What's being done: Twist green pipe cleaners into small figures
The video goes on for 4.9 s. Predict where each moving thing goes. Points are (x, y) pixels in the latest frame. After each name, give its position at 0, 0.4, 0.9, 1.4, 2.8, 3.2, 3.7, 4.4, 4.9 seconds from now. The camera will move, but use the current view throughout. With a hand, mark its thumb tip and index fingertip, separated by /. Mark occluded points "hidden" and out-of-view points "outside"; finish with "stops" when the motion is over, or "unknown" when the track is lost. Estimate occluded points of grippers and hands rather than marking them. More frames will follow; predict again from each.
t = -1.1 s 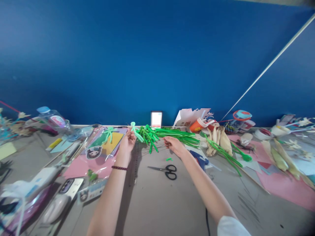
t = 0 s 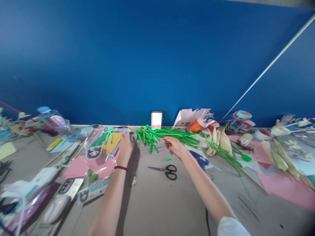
light green pipe cleaner figure: (132, 136) (135, 133) (138, 134) stops
green pipe cleaner: hidden hidden hidden hidden (150, 131) (152, 137) (151, 144) (146, 158) (148, 154)
left hand: (133, 140)/(129, 133) (133, 137)/(133, 132) (138, 137)/(140, 135) (166, 149)/(168, 150) (152, 131)/(152, 131) (140, 127)/(139, 127) (136, 124)/(136, 127) (157, 137)/(157, 137) (160, 139)/(160, 140)
right hand: (165, 139)/(163, 139) (165, 139)/(163, 140) (175, 134)/(172, 134) (185, 140)/(184, 134) (174, 139)/(171, 141) (174, 149)/(173, 151) (178, 145)/(173, 145) (155, 146)/(157, 144) (162, 140)/(164, 137)

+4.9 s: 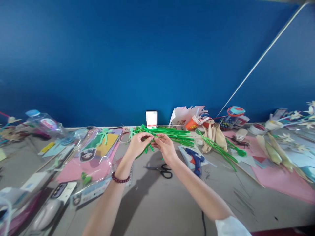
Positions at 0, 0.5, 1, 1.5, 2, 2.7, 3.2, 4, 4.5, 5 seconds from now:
green pipe cleaner: (141, 153) (142, 154) (142, 155) (142, 157) (142, 161) (153, 139) (151, 139) (150, 135) (152, 135) (129, 143)
right hand: (155, 138)/(157, 136) (155, 138)/(157, 137) (156, 138)/(156, 137) (156, 138)/(156, 138) (155, 138)/(154, 138) (159, 135)/(159, 136) (162, 135)/(158, 132) (154, 142)/(152, 131) (158, 139)/(153, 134) (158, 136)/(156, 137)

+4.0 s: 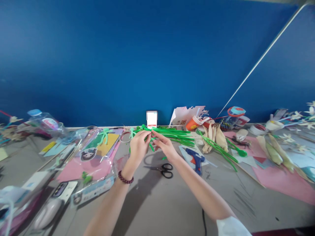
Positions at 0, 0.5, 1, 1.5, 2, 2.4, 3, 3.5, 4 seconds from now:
green pipe cleaner: (151, 134) (152, 134) (130, 143) (131, 143) (133, 144) (137, 142) (147, 154) (148, 147) (164, 139)
left hand: (149, 134)/(152, 133) (151, 134)/(153, 134) (154, 136)/(155, 137) (156, 138)/(158, 138) (156, 138)/(159, 136) (158, 139)/(161, 137) (172, 153)/(174, 154) (169, 149)/(172, 145) (163, 142)/(164, 142)
right hand: (154, 141)/(152, 131) (158, 139)/(154, 134) (158, 136)/(156, 136) (159, 137)/(159, 138) (159, 136)/(160, 138) (162, 137)/(163, 139) (178, 152)/(179, 153) (175, 146)/(175, 148) (172, 138)/(172, 141)

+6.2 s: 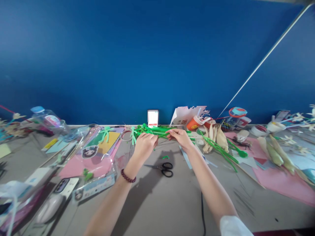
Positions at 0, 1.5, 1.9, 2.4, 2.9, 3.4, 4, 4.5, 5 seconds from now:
green pipe cleaner: (161, 134) (163, 134) (165, 133) (155, 136) (148, 137) (150, 148) (150, 139) stops
left hand: (157, 138)/(158, 140) (152, 137)/(155, 137) (156, 136)/(154, 136) (147, 128)/(147, 128) (151, 130)/(152, 130) (158, 138)/(158, 140) (155, 135)/(155, 136) (156, 135)/(155, 137) (154, 134)/(153, 137)
right hand: (169, 131)/(166, 133) (175, 128)/(173, 129) (178, 129)/(175, 128) (162, 143)/(162, 145) (175, 137)/(174, 135) (177, 140)/(176, 141) (179, 135)/(177, 136) (175, 141)/(175, 133) (176, 129)/(175, 127)

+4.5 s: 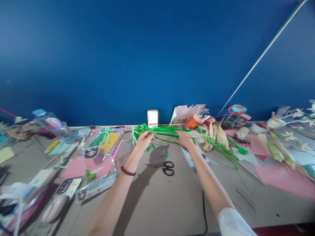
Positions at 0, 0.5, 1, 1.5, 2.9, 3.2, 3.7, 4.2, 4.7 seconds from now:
green pipe cleaner: (150, 138) (149, 138) (150, 137) (149, 137) (148, 137) (142, 132) (139, 126) (136, 132) (151, 137)
green pipe cleaner: hidden hidden hidden hidden (181, 127) (172, 131) (160, 132) (160, 144) (158, 154)
left hand: (156, 134)/(155, 136) (155, 134)/(153, 137) (155, 134)/(154, 136) (154, 133)/(152, 136) (158, 134)/(156, 139) (152, 131)/(152, 132) (144, 127)/(143, 130) (147, 128)/(147, 129) (162, 138)/(162, 137)
right hand: (176, 140)/(175, 132) (176, 128)/(175, 126) (176, 130)/(174, 129) (174, 136)/(174, 135) (177, 129)/(180, 128) (170, 134)/(174, 133) (180, 128)/(182, 127) (176, 129)/(174, 127) (167, 135)/(167, 130)

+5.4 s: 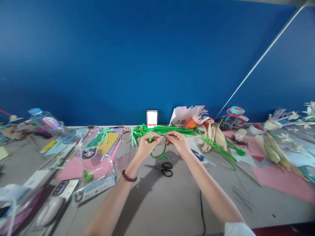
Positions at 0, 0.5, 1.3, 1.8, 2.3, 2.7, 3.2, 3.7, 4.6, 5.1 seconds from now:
green pipe cleaner: (151, 139) (142, 135) (151, 139) (152, 140) (152, 138) (152, 138) (151, 138) (153, 139) (156, 143) (155, 142)
green pipe cleaner: (157, 157) (166, 144) (157, 157) (156, 158) (158, 161) (160, 162) (158, 163) (157, 165) (167, 134) (170, 133)
left hand: (162, 139)/(161, 139) (155, 138)/(153, 141) (159, 139)/(160, 135) (161, 140)/(162, 140) (163, 139)/(162, 141) (165, 140)/(163, 142) (161, 137)/(160, 140) (165, 140)/(163, 142) (161, 141)/(162, 138) (161, 141)/(163, 138)
right hand: (166, 136)/(166, 136) (177, 129)/(177, 129) (167, 137)/(166, 137) (166, 139)/(165, 136) (165, 137)/(164, 135) (164, 138)/(163, 136) (163, 140)/(159, 135) (164, 139)/(163, 139) (175, 130)/(175, 132) (181, 128)/(181, 129)

